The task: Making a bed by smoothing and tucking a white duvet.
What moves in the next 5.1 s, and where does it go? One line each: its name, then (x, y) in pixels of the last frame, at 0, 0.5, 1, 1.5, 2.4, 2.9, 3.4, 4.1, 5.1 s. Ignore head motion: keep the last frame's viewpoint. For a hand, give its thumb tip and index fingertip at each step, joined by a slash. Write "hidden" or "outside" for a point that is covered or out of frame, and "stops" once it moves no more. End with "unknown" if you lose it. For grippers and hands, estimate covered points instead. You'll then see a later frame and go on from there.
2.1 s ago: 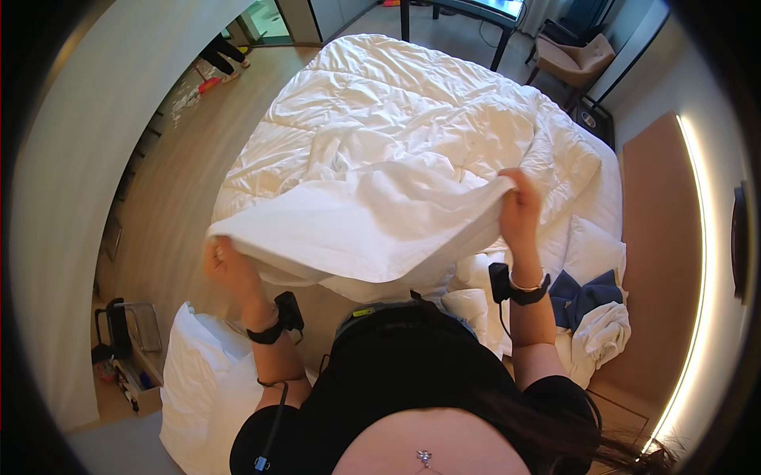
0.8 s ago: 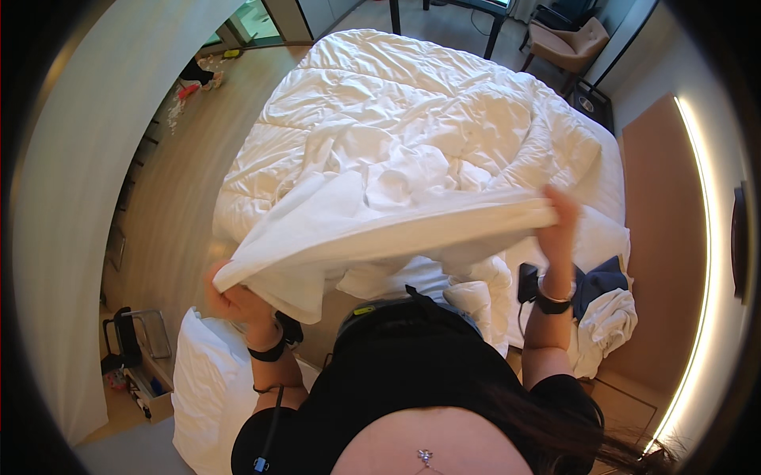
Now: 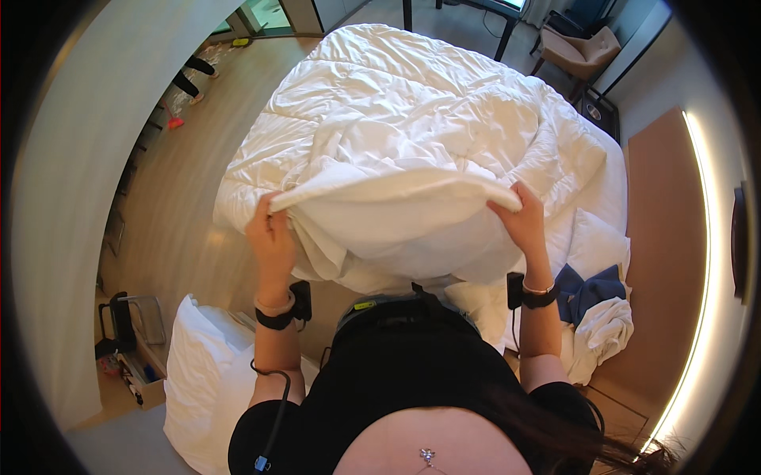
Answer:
white duvet cover: (392, 208) (385, 203) (389, 209) (394, 209) (395, 210) (381, 204) (418, 215) (439, 218) (429, 214)
left hand: (271, 203)/(276, 197) (376, 219)/(380, 214) (348, 238)/(344, 222) (266, 212)/(261, 207) (398, 250)/(400, 244) (451, 273)/(456, 250) (387, 242)/(381, 215) (414, 231)/(416, 207) (374, 215)/(375, 204)
right hand: (496, 201)/(512, 199) (423, 237)/(436, 205) (467, 217)/(473, 213) (527, 204)/(541, 196) (545, 227)/(544, 217) (480, 277)/(482, 267) (586, 241)/(587, 231) (602, 287)/(594, 281) (600, 267)/(596, 265)

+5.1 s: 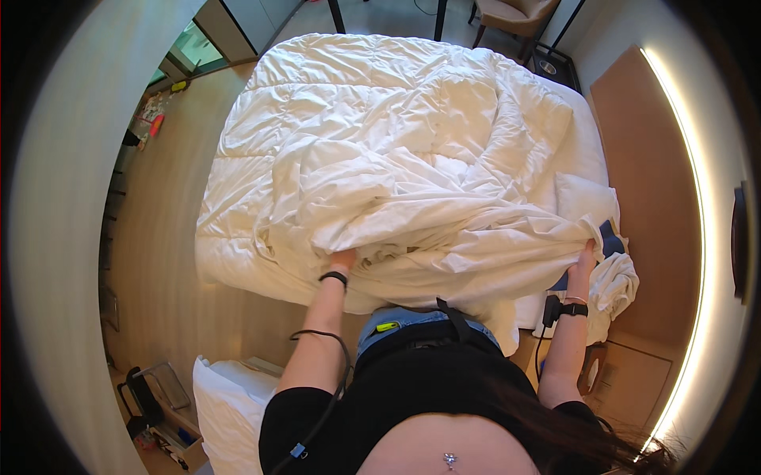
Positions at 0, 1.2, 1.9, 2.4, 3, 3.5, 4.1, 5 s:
white duvet cover: (410, 226) (412, 225) (426, 236) (427, 237) (431, 234) (439, 232) (437, 247) (439, 257)
left hand: (356, 238)/(354, 226) (318, 253)/(317, 250) (368, 253)/(359, 256) (504, 246)/(498, 219) (450, 292)/(450, 286) (430, 278)/(436, 270) (337, 258)/(323, 260) (454, 223)/(462, 209)
right hand: (594, 235)/(589, 233) (592, 237)/(590, 241) (601, 243)/(601, 238) (511, 238)/(519, 225) (457, 270)/(465, 258) (457, 292)/(461, 286) (472, 242)/(476, 236) (464, 220)/(462, 194)

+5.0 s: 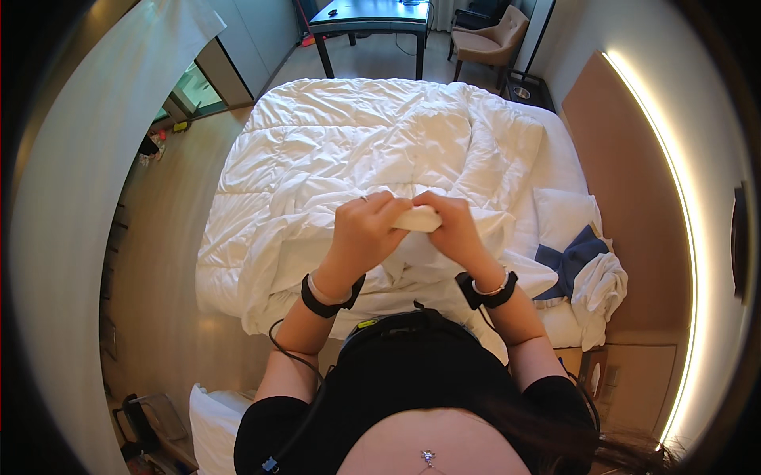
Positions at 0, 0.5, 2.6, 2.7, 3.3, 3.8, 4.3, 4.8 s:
white duvet cover: (398, 252) (399, 246) (419, 233) (424, 233) (390, 228) (389, 255) (367, 256) (360, 258)
left hand: (407, 219)/(410, 206) (416, 203)/(429, 192) (422, 221)/(417, 216) (425, 223)/(420, 221) (309, 206)/(306, 202) (385, 262)/(381, 261) (379, 283)/(374, 279) (392, 276)/(388, 270)
right hand: (420, 219)/(414, 197) (475, 196)/(466, 184) (502, 101)/(501, 101) (507, 100)/(505, 99) (556, 119)/(549, 123) (489, 222)/(494, 201) (419, 261)/(417, 260) (422, 264)/(417, 260)

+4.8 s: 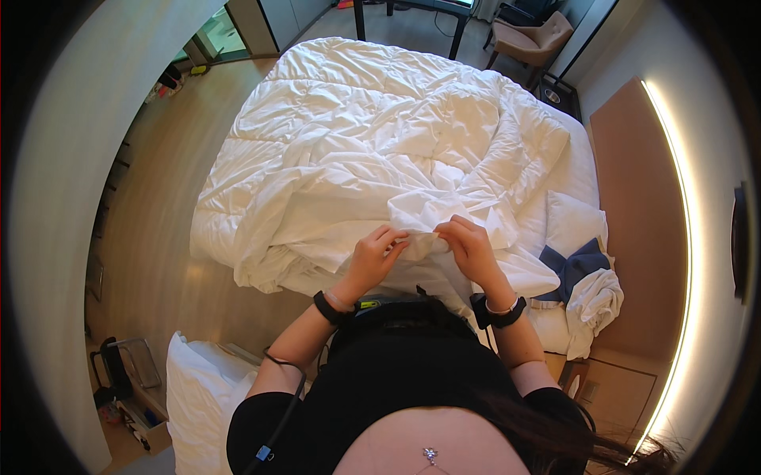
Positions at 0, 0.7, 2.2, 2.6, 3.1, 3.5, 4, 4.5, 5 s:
white duvet cover: (380, 220) (381, 213) (383, 219) (383, 223) (338, 217) (370, 222) (417, 228) (456, 227) (435, 226)
left hand: (410, 244)/(406, 237) (401, 240)/(398, 232) (377, 221)/(375, 216) (349, 223)/(353, 220) (428, 270)/(421, 263) (350, 213)/(353, 205) (310, 223)/(309, 218) (359, 162)/(355, 157) (388, 230)/(381, 212)
right hand: (445, 237)/(441, 231) (447, 228)/(447, 219) (468, 229)/(459, 216) (493, 188)/(494, 174) (418, 262)/(425, 248) (524, 211)/(529, 212) (671, 230)/(666, 232) (635, 248)/(631, 252) (535, 241)/(541, 234)

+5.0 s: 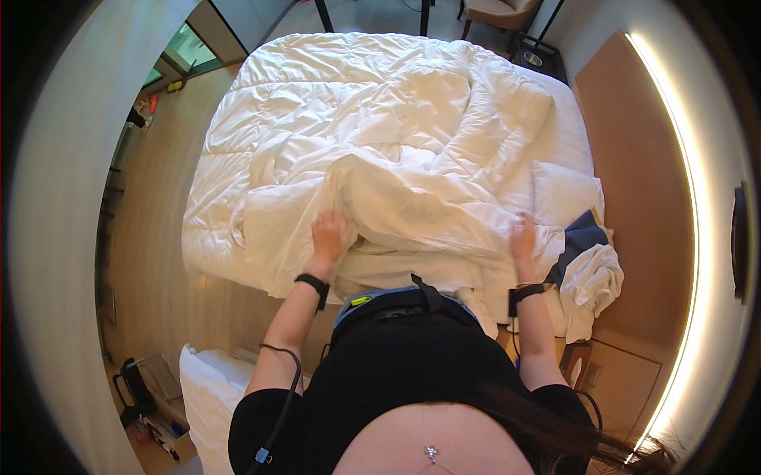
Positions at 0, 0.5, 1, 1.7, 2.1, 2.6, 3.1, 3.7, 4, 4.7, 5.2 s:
white duvet cover: (398, 220) (376, 222) (358, 220) (356, 223) (359, 221) (366, 211) (373, 215) (373, 227) (384, 230) (376, 215) (342, 212)
left hand: (352, 230)/(342, 212) (317, 251)/(312, 246) (288, 205)/(292, 203) (294, 235)/(285, 235) (286, 209)/(286, 208) (331, 204)/(320, 200) (347, 256)/(353, 251) (301, 229)/(308, 241) (295, 225)/(301, 232) (278, 169)/(288, 163) (342, 239)/(350, 236)
right hand: (514, 222)/(520, 214) (409, 235)/(412, 231) (527, 208)/(528, 206) (480, 256)/(475, 242) (533, 267)/(534, 261) (518, 242)/(529, 228) (496, 269)/(524, 276) (557, 292)/(549, 290) (589, 367)/(589, 367) (520, 260)/(532, 256) (366, 257)/(365, 246)

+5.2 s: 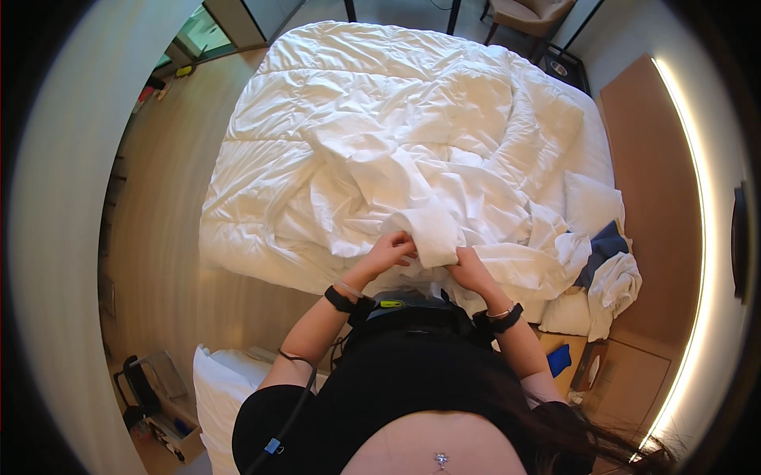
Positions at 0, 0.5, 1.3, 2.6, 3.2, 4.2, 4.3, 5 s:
white duvet cover: (416, 214) (414, 212) (408, 217) (392, 222) (400, 234) (426, 231) (432, 246) (431, 232)
left hand: (417, 243)/(418, 239) (368, 233)/(338, 234) (410, 263)/(406, 262) (431, 300)/(421, 306) (405, 304)/(407, 307) (446, 270)/(452, 269) (476, 321)/(471, 316) (432, 261)/(433, 253)
right hand: (441, 261)/(439, 250) (474, 291)/(466, 279) (437, 228)/(437, 229) (425, 260)/(413, 258) (439, 262)/(434, 250) (460, 299)/(452, 260) (455, 337)/(439, 298) (478, 271)/(474, 268)

